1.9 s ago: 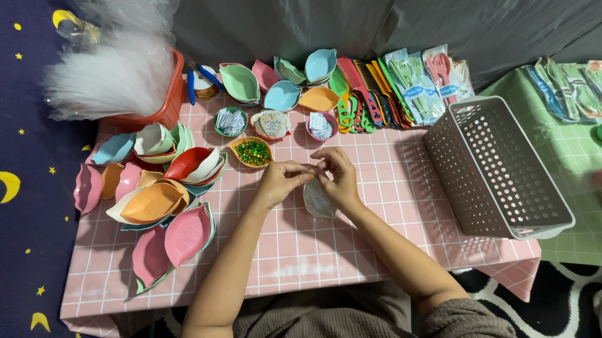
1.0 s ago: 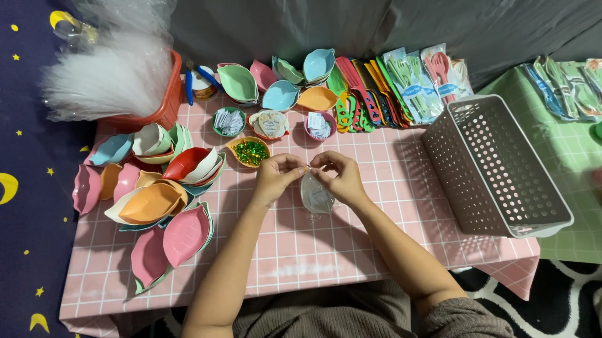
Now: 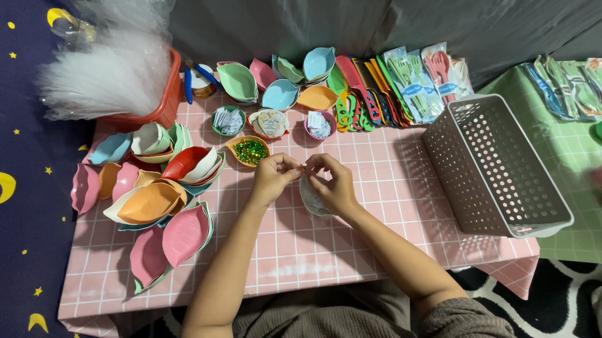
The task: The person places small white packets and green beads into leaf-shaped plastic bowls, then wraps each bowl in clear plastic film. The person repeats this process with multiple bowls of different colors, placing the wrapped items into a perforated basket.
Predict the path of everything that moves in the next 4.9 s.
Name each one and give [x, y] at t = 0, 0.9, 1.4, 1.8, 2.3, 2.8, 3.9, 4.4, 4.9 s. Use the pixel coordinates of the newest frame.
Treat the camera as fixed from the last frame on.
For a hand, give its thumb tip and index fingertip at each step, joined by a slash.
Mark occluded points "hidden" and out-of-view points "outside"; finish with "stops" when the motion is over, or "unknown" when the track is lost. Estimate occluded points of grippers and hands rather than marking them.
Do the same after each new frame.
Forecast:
white leaf bowl in clear wrap: [313, 196] [308, 195] [305, 196] [300, 195] [303, 198] [308, 203] [308, 190] [336, 171] [509, 121]
left hand: [302, 168]/[300, 162] [306, 162]/[304, 153] [302, 165]/[302, 156] [302, 162]/[301, 151] [306, 167]/[300, 154] [315, 177]/[311, 160] [304, 159]/[297, 155] [301, 164]/[306, 153] [311, 174]/[318, 161]
right hand: [308, 173]/[308, 166] [311, 166]/[320, 155] [306, 169]/[315, 159] [308, 169]/[306, 155] [311, 161]/[313, 150] [313, 164]/[313, 167] [308, 170]/[310, 158] [343, 149]/[348, 139] [546, 108]/[557, 105]

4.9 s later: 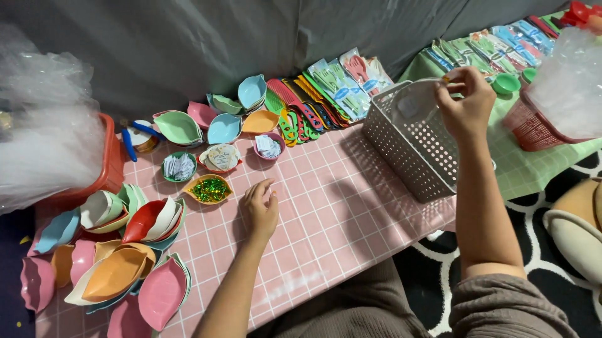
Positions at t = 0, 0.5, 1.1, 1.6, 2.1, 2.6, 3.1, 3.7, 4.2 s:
white leaf bowl in clear wrap: [417, 101] [402, 107] [398, 108] stops
clear plastic bag: hidden hidden hidden hidden hidden hidden hidden [56, 151] [272, 206]
left hand: [271, 194]/[274, 180] [278, 197]/[280, 186] [280, 198]/[280, 187] [270, 200]/[269, 185] [249, 194]/[249, 182] [166, 203]/[169, 200] [2, 199]/[16, 195] [31, 138]/[22, 102] [249, 188]/[240, 142]
right hand: [439, 84]/[446, 80] [416, 90]/[419, 89] [405, 96]/[413, 85] [335, 138]/[333, 126] [275, 206]/[275, 176] [275, 207]/[273, 179] [276, 206]/[273, 178] [276, 206]/[273, 179] [286, 187]/[270, 187]

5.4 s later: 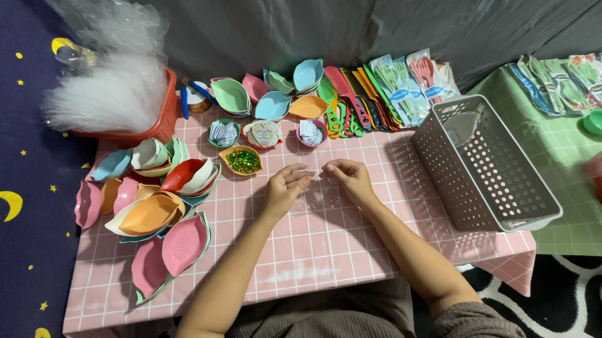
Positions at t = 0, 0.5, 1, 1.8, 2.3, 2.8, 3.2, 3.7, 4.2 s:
left hand: [310, 179]/[307, 165] [292, 163]/[296, 158] [296, 167]/[299, 163] [303, 171]/[303, 166] [298, 168]/[298, 166] [296, 170]/[295, 165] [292, 168]/[286, 163] [303, 175]/[302, 167] [304, 174]/[300, 167]

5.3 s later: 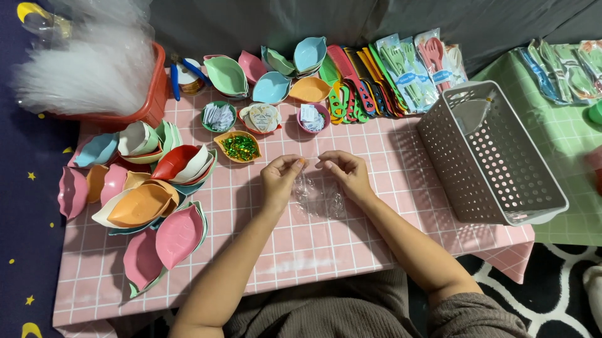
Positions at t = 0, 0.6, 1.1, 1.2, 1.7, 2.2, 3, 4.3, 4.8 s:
clear plastic bag: [319, 192] [315, 194] [322, 180] [323, 173] [315, 156] [307, 145] [323, 180] stops
left hand: [303, 160]/[302, 157] [304, 160]/[302, 157] [311, 166]/[297, 147] [320, 176]/[314, 158] [306, 163]/[300, 147] [303, 163]/[303, 150] [305, 162]/[310, 158] [272, 200]/[278, 195] [205, 240]/[204, 234]
right hand: [320, 161]/[317, 156] [321, 157]/[321, 156] [329, 155]/[327, 154] [335, 149]/[333, 148] [326, 161]/[324, 157] [327, 161]/[326, 152] [324, 158]/[322, 166] [341, 143]/[338, 148] [339, 147]/[336, 151]

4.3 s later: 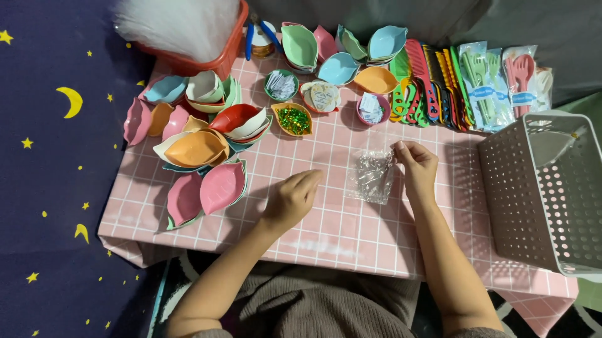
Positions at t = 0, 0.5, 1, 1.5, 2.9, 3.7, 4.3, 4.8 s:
clear plastic bag: [371, 175] [369, 176] [367, 178] [367, 179] [360, 187] [353, 194] [348, 195] [343, 193]
pink leaf-shaped bowl: [184, 198] [184, 198] [187, 196] [151, 190] [350, 120] [359, 131] [344, 137] [346, 132]
left hand: [317, 178]/[324, 175] [249, 198]/[249, 191] [178, 194]/[169, 195] [129, 194]/[133, 179] [333, 114]/[332, 99] [347, 131]/[342, 108] [343, 139]/[332, 114] [340, 133]/[332, 104]
right hand: [398, 141]/[393, 145] [395, 145]/[390, 148] [391, 146]/[387, 150] [390, 148]/[384, 155] [370, 156]/[368, 158] [374, 160]/[372, 150] [360, 165]/[369, 152] [364, 162]/[365, 163]

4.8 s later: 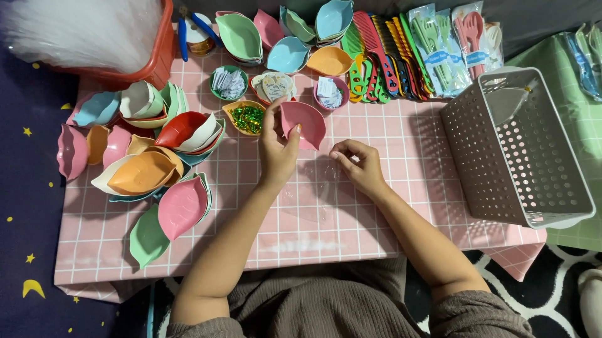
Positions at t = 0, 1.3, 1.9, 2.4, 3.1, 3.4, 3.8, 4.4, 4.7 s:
clear plastic bag: [313, 188] [335, 197] [341, 185] [345, 186] [332, 188] [333, 192] [333, 196] [329, 193] [322, 192]
pink leaf-shaped bowl: [304, 125] [321, 141] [346, 124] [339, 131] [330, 134] [328, 142] [340, 148] [352, 135] [346, 139]
left hand: [297, 127]/[283, 97] [316, 141]/[315, 113] [330, 158]/[323, 145] [331, 159]/[330, 152] [326, 157]/[323, 150] [323, 163]/[321, 156] [329, 168]/[327, 157] [327, 164]/[331, 156] [328, 161]/[329, 153]
right hand: [329, 151]/[331, 152] [324, 159]/[333, 127] [342, 145]/[353, 121] [337, 148]/[344, 132] [342, 141]/[337, 133] [338, 152]/[337, 134] [346, 147]/[341, 138] [365, 134]/[358, 133] [356, 139]/[354, 137]

